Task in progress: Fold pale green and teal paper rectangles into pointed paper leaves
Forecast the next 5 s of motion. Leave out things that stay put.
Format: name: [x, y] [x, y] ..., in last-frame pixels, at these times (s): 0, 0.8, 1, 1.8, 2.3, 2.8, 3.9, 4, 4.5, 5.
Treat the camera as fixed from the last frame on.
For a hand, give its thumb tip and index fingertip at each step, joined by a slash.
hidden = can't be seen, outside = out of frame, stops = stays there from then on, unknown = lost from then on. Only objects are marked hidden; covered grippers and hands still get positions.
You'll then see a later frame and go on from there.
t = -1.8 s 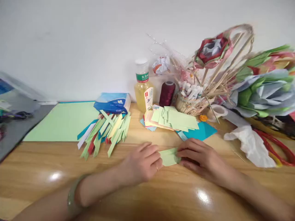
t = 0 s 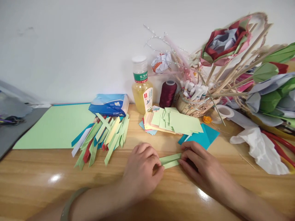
pale green folded paper leaf: [170, 161] [173, 160] [172, 161] [166, 161] [169, 159] [171, 161] [171, 163] [171, 163] [170, 167] [168, 166]
left hand: [160, 164]/[159, 169] [161, 163]/[171, 163] [161, 166]/[171, 164] [141, 163]/[158, 171] [158, 180]/[168, 168] [163, 176]/[169, 172] [156, 169]/[170, 165] [156, 168]/[170, 165] [166, 176]/[161, 175] [158, 164]/[158, 171]
right hand: [182, 157]/[182, 163] [183, 156]/[182, 159] [185, 168]/[173, 163] [181, 190]/[167, 166] [190, 214]/[174, 166] [190, 173]/[177, 163] [189, 176]/[178, 165] [187, 174]/[177, 165] [179, 169]/[175, 168] [176, 158]/[179, 164]

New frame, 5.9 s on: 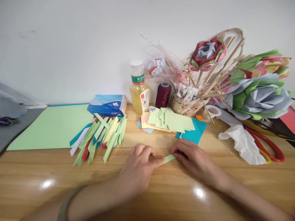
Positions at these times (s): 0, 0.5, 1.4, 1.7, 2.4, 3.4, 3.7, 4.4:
pale green folded paper leaf: [167, 159] [167, 160] [166, 151] [176, 159] [174, 179] hidden hidden hidden
pale green paper rectangle: hidden hidden hidden hidden hidden hidden [175, 121] [166, 159]
left hand: [151, 167]/[166, 159] [154, 167]/[165, 160] [159, 150]/[160, 150] [185, 162]/[174, 163] [164, 176]/[170, 183] [96, 135]/[96, 132] [108, 140]/[110, 140] [166, 163]/[163, 156]
right hand: [176, 150]/[173, 156] [175, 163]/[167, 155] [179, 154]/[178, 162] [179, 169]/[177, 178] [177, 184]/[187, 199] [196, 134]/[190, 129] [185, 129]/[181, 120] [183, 172]/[171, 163]

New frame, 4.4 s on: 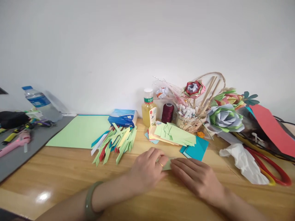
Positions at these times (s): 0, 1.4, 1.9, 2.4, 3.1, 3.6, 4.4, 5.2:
left hand: [167, 169]/[165, 163] [154, 165]/[155, 166] [153, 164]/[155, 166] [153, 164]/[154, 165] [152, 164]/[156, 164] [160, 172]/[165, 171] [157, 176]/[160, 170] [162, 175]/[167, 164]
right hand: [181, 173]/[172, 168] [180, 164]/[181, 166] [180, 163]/[184, 166] [179, 163]/[185, 167] [179, 163]/[183, 168] [180, 162]/[183, 168] [175, 220]/[169, 162] [174, 207]/[174, 159]

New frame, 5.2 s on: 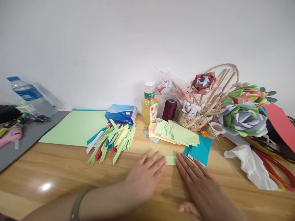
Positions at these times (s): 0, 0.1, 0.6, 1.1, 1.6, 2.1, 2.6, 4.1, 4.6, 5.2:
pale green paper rectangle: [171, 160] [171, 161] [171, 160] [165, 163] [168, 169] [168, 164] [166, 170] [168, 165] stops
left hand: [162, 178]/[167, 165] [162, 177]/[166, 164] [149, 173]/[157, 165] [161, 171]/[160, 165] [160, 163]/[159, 173] [158, 155]/[152, 163] [170, 173]/[167, 162] [156, 168]/[158, 169] [155, 168]/[156, 171] [154, 167]/[155, 172]
right hand: [174, 212]/[175, 161] [174, 209]/[176, 162] [192, 195]/[184, 160] [175, 169]/[166, 164] [176, 168]/[172, 175] [176, 174]/[172, 155] [167, 181]/[162, 169] [170, 173]/[168, 177] [167, 172]/[169, 179] [170, 170]/[170, 177]

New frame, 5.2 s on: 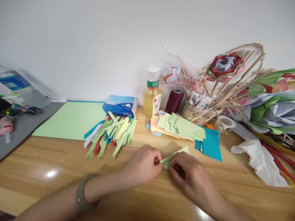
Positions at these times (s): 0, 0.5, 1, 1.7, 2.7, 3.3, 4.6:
pale green paper rectangle: [171, 159] [171, 159] [177, 159] [180, 160] [183, 184] [181, 186] [181, 188]
left hand: [157, 162]/[158, 167] [159, 163]/[159, 165] [158, 164]/[158, 165] [156, 181]/[164, 169] [167, 164]/[165, 165] [167, 169]/[167, 168] [165, 172]/[168, 169]
right hand: [174, 166]/[174, 173] [174, 165]/[175, 172] [173, 172]/[168, 172] [182, 181]/[168, 171] [180, 162]/[176, 158] [181, 165]/[172, 164] [184, 171]/[174, 168]

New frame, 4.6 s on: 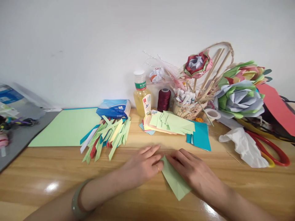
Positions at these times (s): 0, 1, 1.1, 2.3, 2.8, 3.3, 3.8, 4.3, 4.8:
pale green paper rectangle: [175, 179] [173, 156] [172, 156] [171, 154] [171, 154] [170, 159] [178, 174] [179, 175] [176, 179]
left hand: [159, 166]/[162, 164] [163, 170]/[162, 170] [163, 170]/[162, 171] [164, 171]/[165, 170] [165, 172]/[166, 170] [163, 170]/[165, 166] [163, 167]/[166, 162] [162, 168]/[164, 167] [162, 168]/[163, 166]
right hand: [176, 164]/[167, 162] [177, 166]/[174, 168] [176, 168]/[174, 171] [175, 161]/[179, 169] [176, 163]/[175, 168] [177, 183]/[167, 179] [174, 155]/[173, 155] [175, 157]/[176, 162] [177, 159]/[173, 162]

